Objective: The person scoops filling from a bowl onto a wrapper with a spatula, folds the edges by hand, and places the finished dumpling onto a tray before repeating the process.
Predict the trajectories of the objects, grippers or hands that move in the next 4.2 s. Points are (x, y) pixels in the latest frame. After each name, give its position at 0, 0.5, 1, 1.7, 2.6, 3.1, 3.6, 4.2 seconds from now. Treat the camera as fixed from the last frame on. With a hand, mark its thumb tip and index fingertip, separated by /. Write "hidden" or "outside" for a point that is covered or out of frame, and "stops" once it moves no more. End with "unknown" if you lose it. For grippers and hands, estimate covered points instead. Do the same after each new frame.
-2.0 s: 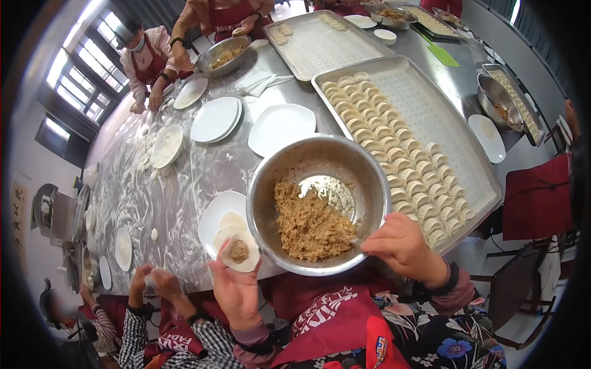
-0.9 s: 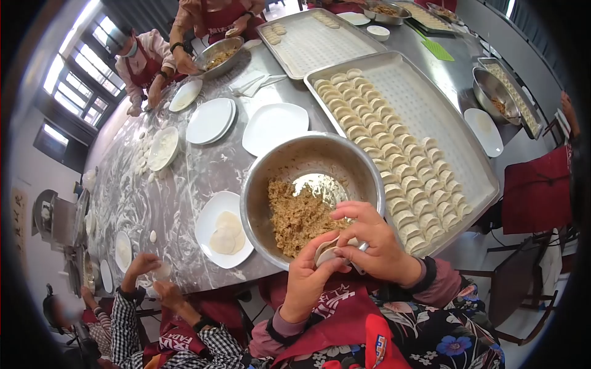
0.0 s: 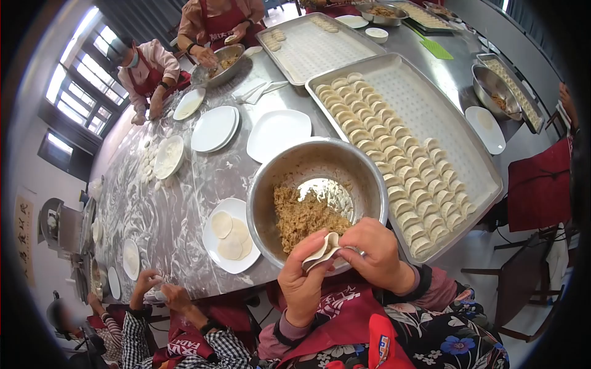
left hand: (325, 258)/(319, 239) (328, 259)/(320, 242) (329, 260)/(323, 242) (334, 264)/(327, 242) (333, 261)/(327, 238) (335, 268)/(333, 246) (321, 261)/(317, 237) (329, 259)/(324, 237)

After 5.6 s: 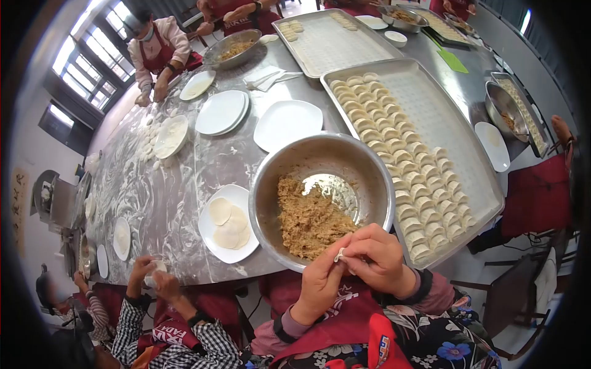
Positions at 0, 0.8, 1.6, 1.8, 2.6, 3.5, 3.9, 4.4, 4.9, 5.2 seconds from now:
filled dumpling wrapper: (340, 256) (340, 257) (354, 259) (348, 265) (351, 254) (371, 250) (370, 252) (359, 251) (343, 263) hidden
left hand: (344, 261)/(345, 236) (345, 268)/(335, 236) (350, 266)/(351, 246) (349, 265)/(350, 247) (353, 270)/(346, 231) (330, 253)/(355, 230) (337, 252)/(361, 229) (320, 244)/(358, 230) (328, 244)/(360, 242) (331, 247)/(361, 246)
right hand: (344, 256)/(348, 249) (343, 258)/(344, 255) (351, 262)/(345, 254) (349, 265)/(340, 258) (351, 252)/(346, 247) (374, 243)/(364, 228) (378, 245)/(371, 226) (362, 247)/(350, 235) (350, 267)/(340, 261) (346, 278)/(344, 271)

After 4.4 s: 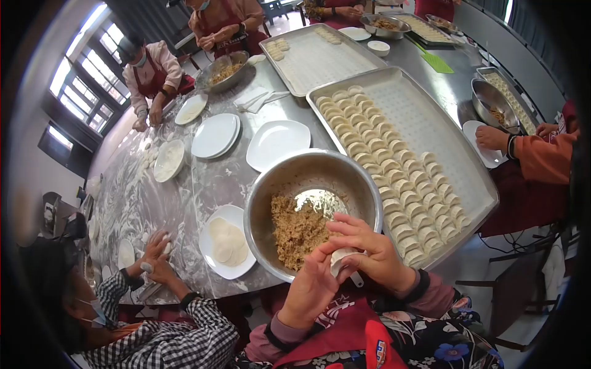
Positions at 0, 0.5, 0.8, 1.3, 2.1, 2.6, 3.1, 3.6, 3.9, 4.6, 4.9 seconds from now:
filled dumpling wrapper: (344, 260) (330, 272) hidden hidden (363, 257) (381, 248) (364, 257) (437, 164) (436, 157) (426, 144) (425, 146)
left hand: (304, 256)/(343, 241) (314, 255)/(347, 252) (318, 258)/(348, 256) (328, 263)/(350, 264) (342, 249)/(367, 230) (354, 245)/(378, 223) (325, 241)/(360, 220) (256, 254)/(280, 237) (227, 268)/(241, 256) (245, 261)/(253, 246) (243, 259)/(254, 247)
right hand: (346, 257)/(334, 246) (338, 276)/(328, 271) (335, 286)/(333, 280) (335, 286)/(332, 280) (370, 250)/(363, 245) (389, 242)/(380, 228) (368, 260)/(357, 243) (446, 162)/(440, 150) (443, 148)/(440, 145) (424, 145)/(421, 138) (426, 146)/(424, 140)

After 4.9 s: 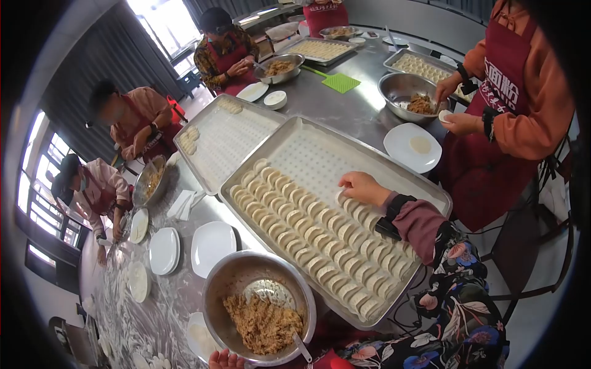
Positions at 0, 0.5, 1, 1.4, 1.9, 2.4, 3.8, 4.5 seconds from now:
filled dumpling wrapper: (343, 195) (342, 198) (344, 197) (333, 206) stops
filled dumpling wrapper: hidden hidden hidden hidden (211, 344) (216, 348) (211, 362) (226, 353)
flat metal filling spatula: (301, 346) (301, 346) (301, 346) (301, 346) (292, 342) (293, 340) (275, 315) (256, 332)
left hand: (212, 362)/(217, 350) (213, 362)/(218, 352) (209, 368)/(213, 357) (191, 368)/(190, 366) (213, 346)/(201, 340) (215, 352)/(205, 350) (207, 366)/(203, 358) (206, 367)/(217, 343)
right hand: (345, 194)/(342, 187) (344, 193)/(344, 191) (345, 192)/(345, 190) (352, 199)/(347, 193) (309, 358)/(288, 356) (300, 354)/(290, 353) (277, 317)/(274, 313) (273, 334)/(264, 332)

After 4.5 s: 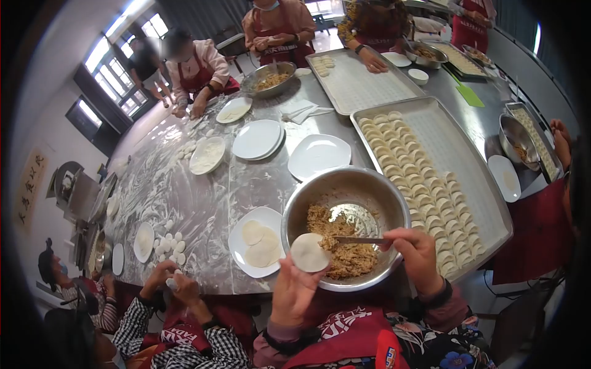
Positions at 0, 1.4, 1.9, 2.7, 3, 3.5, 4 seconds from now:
filled dumpling wrapper: (310, 253) (316, 257) (282, 259) (289, 261) (306, 260) (298, 260) (320, 264)
flat metal filling spatula: (360, 241) (369, 241) (383, 233) (371, 246) (335, 266) (342, 269) (359, 263)
left hand: (279, 259)/(301, 239) (283, 258)/(312, 243) (250, 265)/(277, 247) (263, 265)/(280, 249) (273, 263)/(301, 247) (263, 264)/(294, 247) (284, 262)/(315, 251)
right hand: (394, 243)/(385, 237) (397, 231)/(389, 228) (402, 234)/(400, 229) (387, 245)/(380, 240) (367, 283)/(357, 278) (378, 289)/(369, 283) (391, 255)/(382, 253)

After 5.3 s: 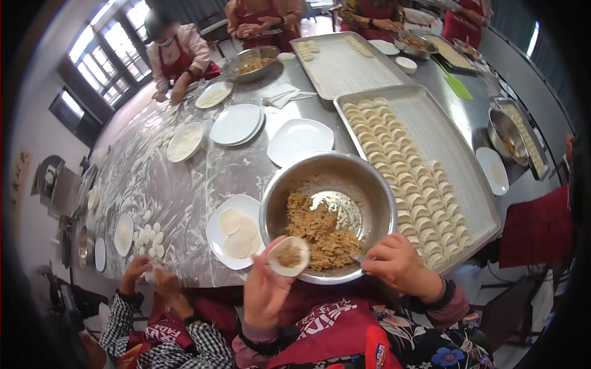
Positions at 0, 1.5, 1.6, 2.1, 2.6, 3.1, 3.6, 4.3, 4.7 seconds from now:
filled dumpling wrapper: (289, 256) (334, 251) (337, 249) (341, 249) (342, 253) (341, 257) (347, 260) (353, 259) (350, 250)
flat metal filling spatula: (360, 258) hidden hidden hidden hidden (377, 262) stops
left hand: (251, 254)/(282, 238) (337, 263)/(330, 233) (338, 263)/(331, 234) (344, 259)/(341, 236) (348, 261)/(346, 238) (346, 259)/(345, 238) (353, 263)/(356, 245) (356, 265)/(360, 245) (350, 257)/(345, 230)
right hand: (374, 273)/(367, 267) (351, 255)/(351, 245) (352, 253)/(354, 242) (356, 256)/(362, 250) (359, 256)/(363, 246) (361, 255)/(361, 242) (363, 253)/(366, 246) (363, 258)/(368, 252) (364, 254)/(368, 246)

